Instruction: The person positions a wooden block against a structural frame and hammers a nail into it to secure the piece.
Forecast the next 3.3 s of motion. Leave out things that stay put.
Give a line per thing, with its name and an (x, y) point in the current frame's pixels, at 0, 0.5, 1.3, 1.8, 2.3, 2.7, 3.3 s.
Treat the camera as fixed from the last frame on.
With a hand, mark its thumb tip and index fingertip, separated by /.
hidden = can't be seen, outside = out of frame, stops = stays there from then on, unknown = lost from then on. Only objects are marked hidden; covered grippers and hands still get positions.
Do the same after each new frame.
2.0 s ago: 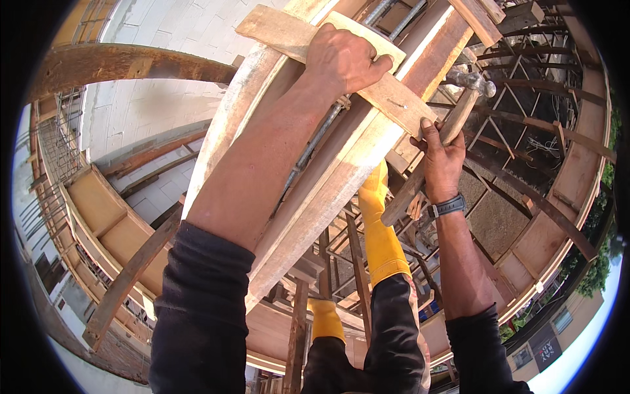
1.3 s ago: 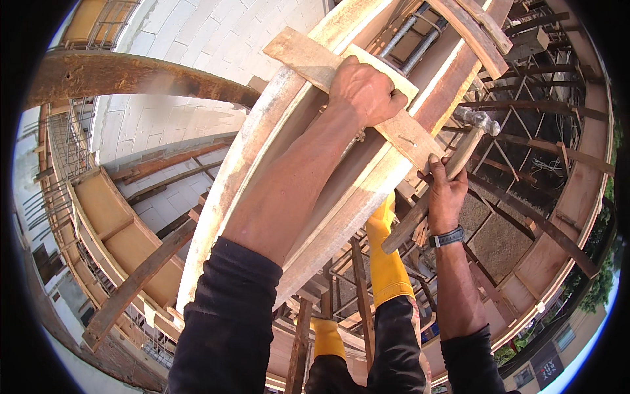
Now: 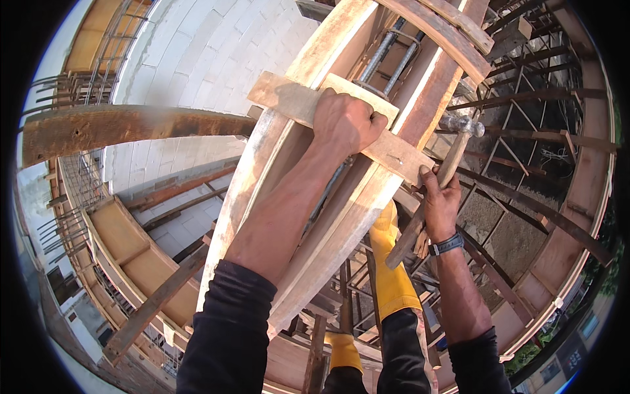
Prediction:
ball-peen hammer with wooden handle: (450, 163) (455, 162) (470, 206) (459, 192) (502, 185) (497, 213) (467, 136)
flat wooden plank: (344, 127) (345, 127) (354, 121) (373, 130) stops
left hand: (381, 116)/(360, 124) (383, 118)/(364, 124) (381, 111)/(362, 114) (382, 111)/(371, 108) stops
right hand: (424, 168)/(432, 169) (427, 170)/(434, 169) (455, 231)/(456, 225) (454, 218)/(465, 216) (483, 229)/(478, 222) (469, 252)/(467, 232) (476, 164)/(468, 187)

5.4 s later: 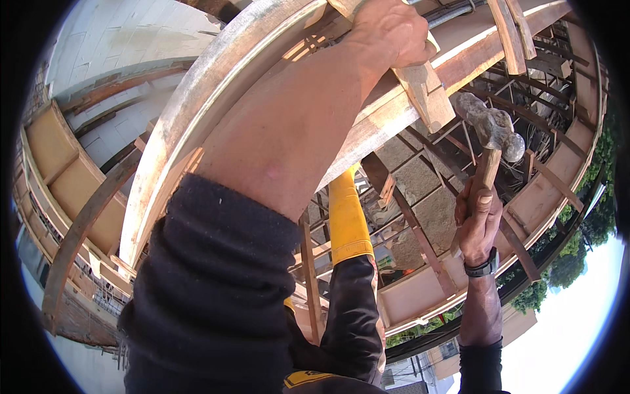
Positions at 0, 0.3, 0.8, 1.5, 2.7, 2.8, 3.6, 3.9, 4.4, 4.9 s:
ball-peen hammer with wooden handle: (488, 165) (504, 125) (462, 70) (491, 104) (486, 158) (496, 173) (461, 176) (456, 178) (467, 171) (467, 169)
flat wooden plank: (402, 57) (391, 57) (385, 52) (375, 29) (377, 29) (379, 31) (372, 32) (377, 30) (378, 33) (384, 41)
left hand: (417, 41)/(391, 33) (415, 43)/(391, 39) (420, 42)/(400, 30) (418, 101)/(416, 90) (416, 100)/(417, 92) (417, 100)/(418, 92) (414, 43)/(402, 35) (418, 42)/(405, 34) (415, 43)/(392, 36) (413, 38)/(396, 29)
right hand: (478, 181)/(457, 189) (510, 155)/(475, 172) (432, 95)/(441, 92) (492, 121)/(453, 123) (480, 187)/(460, 190) (479, 188)/(460, 190) (455, 197)/(437, 201) (452, 198)/(433, 202) (458, 192)/(440, 193) (459, 193)/(442, 192)

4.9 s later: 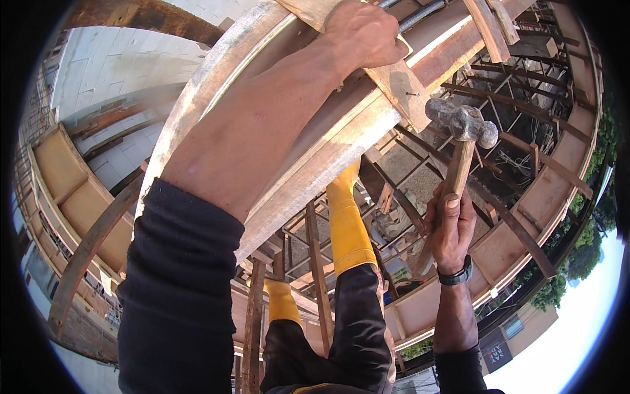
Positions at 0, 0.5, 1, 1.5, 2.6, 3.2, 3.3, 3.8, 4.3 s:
ball-peen hammer with wooden handle: (459, 167) (459, 159) (460, 162) (458, 160) (482, 177) (468, 94) (456, 80) (425, 64) (462, 101)
flat wooden plank: (362, 49) (367, 50) (372, 52) (369, 54) (395, 65) (376, 56) (376, 56) (362, 43) (377, 55)
left hand: (390, 41)/(373, 35) (390, 43)/(374, 37) (387, 42)/(369, 38) (391, 46)/(370, 40) (399, 38)/(381, 28) (396, 36)/(373, 29) (399, 40)/(376, 33) (396, 33)/(389, 21) (401, 42)/(379, 31)
right hand: (451, 193)/(435, 194) (452, 185)/(436, 187) (452, 187)/(438, 186) (450, 186)/(437, 186) (481, 201)/(453, 194) (421, 109)/(441, 103) (415, 97)/(432, 89) (416, 92)/(428, 82) (434, 111)/(448, 109)

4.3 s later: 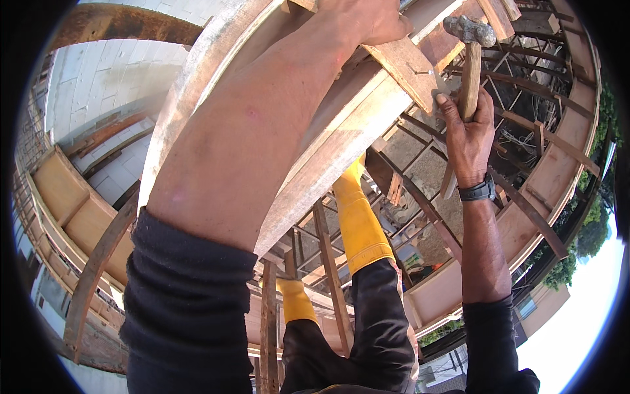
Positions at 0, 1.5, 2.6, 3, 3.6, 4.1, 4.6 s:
ball-peen hammer with wooden handle: (471, 81) (471, 57) outside stops
flat wooden plank: (374, 37) (338, 20) (331, 17) (332, 20) (336, 23) (338, 23) (333, 19)
steel nail: (421, 73) (421, 73) (415, 74) (414, 72) (420, 67) (447, 83) (468, 98)
left hand: (399, 21)/(374, 11) (394, 25)/(364, 23) (396, 29)/(366, 30) (394, 31)/(366, 31) stops
right hand: (441, 93)/(456, 90) (453, 73)/(465, 85) (408, 81)/(417, 77) (418, 89)/(425, 80) (417, 85)/(426, 86) (454, 52)/(460, 66) (428, 91)/(435, 106)

